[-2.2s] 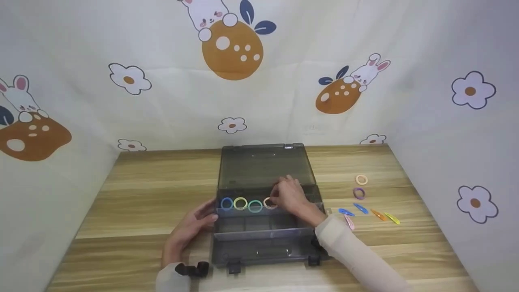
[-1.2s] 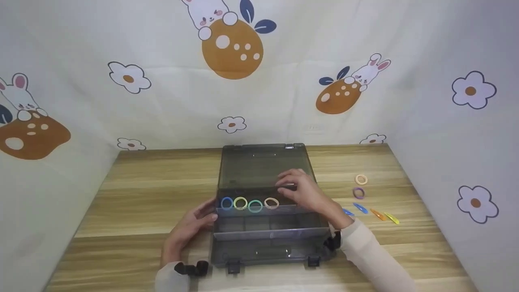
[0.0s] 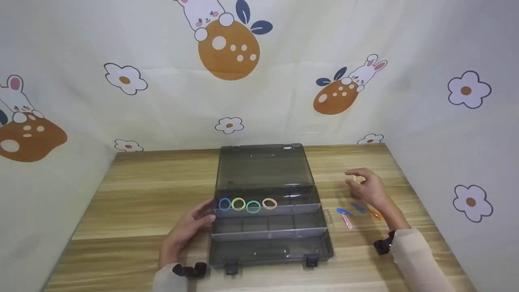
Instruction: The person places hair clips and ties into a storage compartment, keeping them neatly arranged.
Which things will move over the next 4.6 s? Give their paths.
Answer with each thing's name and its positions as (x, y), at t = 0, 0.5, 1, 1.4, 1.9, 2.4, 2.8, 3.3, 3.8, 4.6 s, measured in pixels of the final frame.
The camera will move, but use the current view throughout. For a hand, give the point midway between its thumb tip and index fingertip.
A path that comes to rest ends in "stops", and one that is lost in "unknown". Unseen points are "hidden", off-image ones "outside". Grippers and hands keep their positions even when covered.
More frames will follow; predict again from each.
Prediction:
peach hair tie: (358, 178) (358, 178) (358, 179) (358, 179) (357, 179) (357, 179) (354, 175) (340, 170) (323, 173) (302, 186)
right hand: (344, 179) (358, 180) (355, 181) (354, 183) (353, 183) (352, 184) (351, 180) (336, 175) (318, 176) (298, 191)

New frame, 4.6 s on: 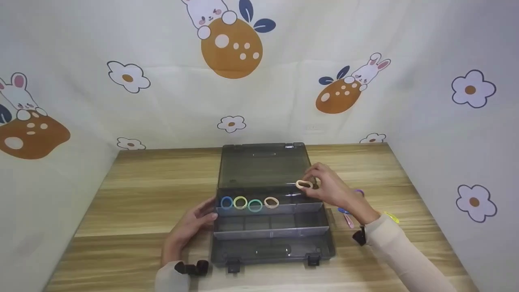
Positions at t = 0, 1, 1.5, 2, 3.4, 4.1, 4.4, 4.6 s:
peach hair tie: (304, 185) (292, 195) (286, 202) stops
right hand: (300, 190) (288, 199) (285, 196) (295, 192) (336, 194) (350, 190) stops

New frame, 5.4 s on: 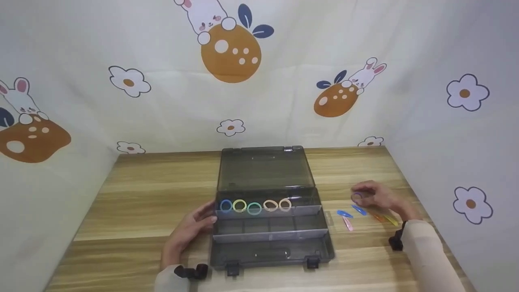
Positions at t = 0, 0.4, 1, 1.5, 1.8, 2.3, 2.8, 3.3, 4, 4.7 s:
purple hair tie: (357, 197) (360, 194) (361, 195) (361, 193) (360, 194) (354, 191) (339, 189) (322, 190) (305, 194) (300, 196)
right hand: (351, 199) (350, 199) (352, 200) (355, 199) (354, 199) (349, 196) (335, 192) (317, 194) (300, 198) (296, 199)

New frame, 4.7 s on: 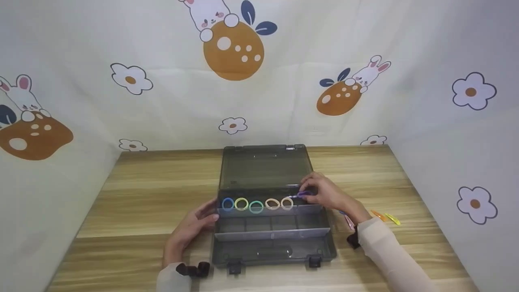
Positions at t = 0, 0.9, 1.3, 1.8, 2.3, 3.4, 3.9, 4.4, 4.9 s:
right hand: (298, 198) (298, 199) (302, 200) (312, 201) (327, 201) (344, 214) stops

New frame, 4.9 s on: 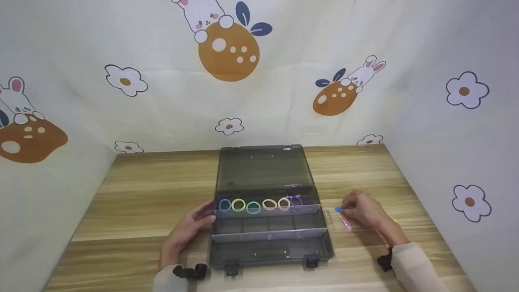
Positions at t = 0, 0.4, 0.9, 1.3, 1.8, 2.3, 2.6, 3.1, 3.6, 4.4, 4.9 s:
blue hair clip: (341, 210) (338, 203) (330, 197) (325, 198) (317, 200) (303, 204) (297, 207) (288, 213) (277, 218) (253, 219) (242, 217)
right hand: (338, 213) (335, 206) (327, 202) (322, 202) (314, 203) (301, 208) (296, 210) (286, 215) (274, 221) (252, 222) (240, 220)

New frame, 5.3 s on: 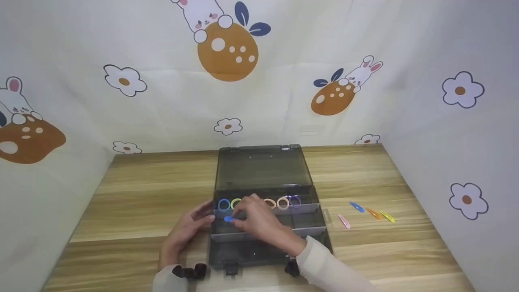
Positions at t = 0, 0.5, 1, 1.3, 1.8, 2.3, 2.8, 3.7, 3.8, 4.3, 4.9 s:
blue hair clip: (230, 219) (223, 215) (222, 216) (222, 218) (225, 235) stops
right hand: (229, 222) (223, 218) (223, 219) (222, 220) (220, 221) (236, 215) (265, 209) (317, 208) (325, 209) (337, 216) (341, 225)

